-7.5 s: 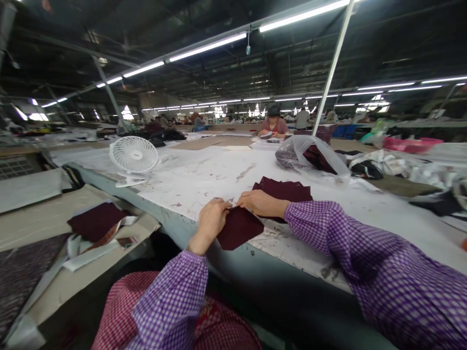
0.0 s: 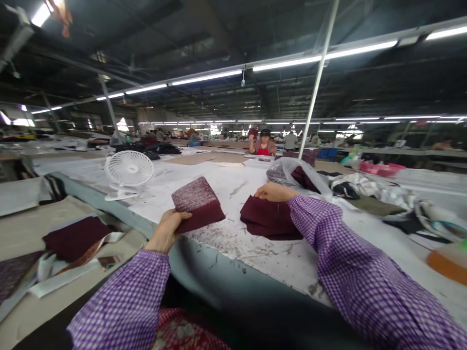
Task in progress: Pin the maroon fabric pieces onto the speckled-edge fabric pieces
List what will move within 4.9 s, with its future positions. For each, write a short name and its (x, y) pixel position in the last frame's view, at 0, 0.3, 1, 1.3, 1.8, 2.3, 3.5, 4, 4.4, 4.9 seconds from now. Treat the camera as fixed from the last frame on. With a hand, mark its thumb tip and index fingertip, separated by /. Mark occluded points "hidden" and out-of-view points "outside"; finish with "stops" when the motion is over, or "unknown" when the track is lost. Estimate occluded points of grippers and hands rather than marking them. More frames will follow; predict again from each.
speckled-edge fabric stack: (198, 203) (206, 222) (201, 218) stops
maroon fabric piece: hidden hidden (206, 230) (207, 227) (214, 230) hidden (237, 251) (237, 255) stops
left hand: (192, 215)/(190, 211) (201, 218)/(189, 204) (199, 234)/(203, 235) (186, 229)/(187, 224) (203, 226)/(205, 228) (210, 220)/(211, 222) (229, 229)/(233, 227) stops
right hand: (263, 197)/(256, 200) (240, 213)/(241, 215) (212, 242)/(210, 228) (209, 224)/(222, 225) (210, 223)/(220, 226) unknown

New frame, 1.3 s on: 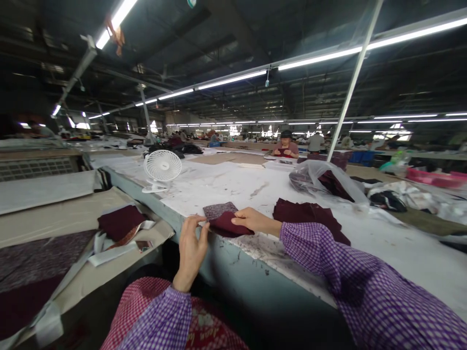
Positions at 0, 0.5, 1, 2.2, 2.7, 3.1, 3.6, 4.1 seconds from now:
maroon fabric piece: (229, 225) (236, 228) hidden (257, 252) (257, 256) stops
left hand: (210, 224)/(210, 220) (226, 222)/(227, 225) (232, 218)/(233, 220) (250, 229)/(254, 227) stops

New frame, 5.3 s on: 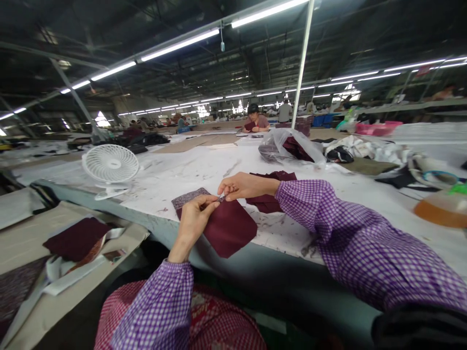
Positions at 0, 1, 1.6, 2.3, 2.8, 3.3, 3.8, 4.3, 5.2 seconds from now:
maroon fabric piece: (230, 227) (236, 231) (237, 230) (237, 231) (233, 232) (243, 222) (243, 222) (242, 223) (231, 242)
left hand: (219, 202)/(219, 199) (224, 208)/(231, 206) (225, 208)/(233, 209) (225, 209)/(233, 208) (217, 208)/(224, 206) (225, 204)/(230, 203) (224, 207)/(229, 206) (224, 205)/(229, 203) (201, 217)/(201, 204)
right hand: (228, 200)/(219, 196) (240, 201)/(236, 204) (237, 204)/(237, 205) (237, 205)/(230, 208) (240, 198)/(230, 201) (239, 201)/(233, 202) (241, 196)/(230, 198) (237, 198)/(231, 197) (219, 209)/(219, 209)

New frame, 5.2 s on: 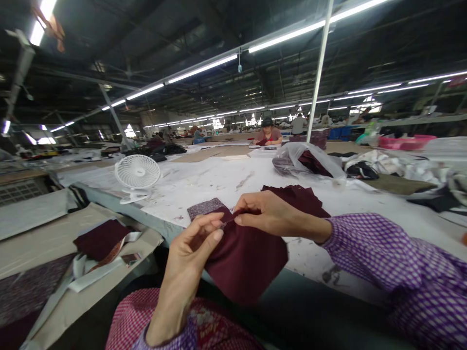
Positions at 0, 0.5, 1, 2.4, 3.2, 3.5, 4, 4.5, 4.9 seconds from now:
maroon fabric piece: (247, 258) (254, 263) (251, 270) (255, 287) (252, 269) (250, 245) stops
left hand: (219, 229)/(218, 215) (227, 236)/(233, 225) (222, 229)/(224, 231) (215, 227)/(222, 225) (230, 218)/(228, 218) (243, 216)/(245, 216) (243, 217)/(245, 216) (244, 218)/(246, 216) (236, 221)/(243, 221)
right hand: (235, 222)/(235, 222) (237, 229)/(244, 231) (238, 236)/(245, 240) (232, 236)/(245, 244) (238, 216)/(246, 224) (257, 221)/(259, 222) (254, 213)/(251, 216) (251, 215)/(250, 217) (249, 216)/(250, 217)

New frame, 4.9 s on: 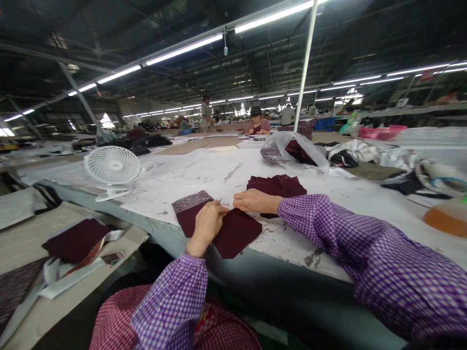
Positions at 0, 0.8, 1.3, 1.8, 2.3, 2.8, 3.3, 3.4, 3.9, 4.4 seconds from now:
maroon fabric piece: (236, 232) (226, 236) (216, 241) (214, 241) (213, 242) (210, 245) (209, 236) (237, 205) (262, 195) (262, 195)
maroon fabric piece: (188, 221) (188, 221) (188, 221) (188, 221) (188, 221) (188, 221) (188, 221) (188, 221) (199, 209) (134, 210)
left hand: (224, 212)/(231, 212) (218, 216)/(224, 216) (213, 218)/(215, 222) (200, 217)/(203, 215) (204, 221)/(208, 226) (198, 220)/(201, 221) (217, 221)/(210, 218) (214, 225)/(209, 219) (190, 215)/(193, 219) (117, 221)/(111, 221)
right hand: (237, 206)/(239, 208) (239, 209)/(231, 213) (244, 211)/(227, 216) (237, 210)/(218, 216) (235, 210)/(214, 218) (229, 212)/(208, 220) (233, 206)/(230, 205) (247, 187)/(243, 186) (241, 179)/(236, 182) (210, 215)/(206, 210)

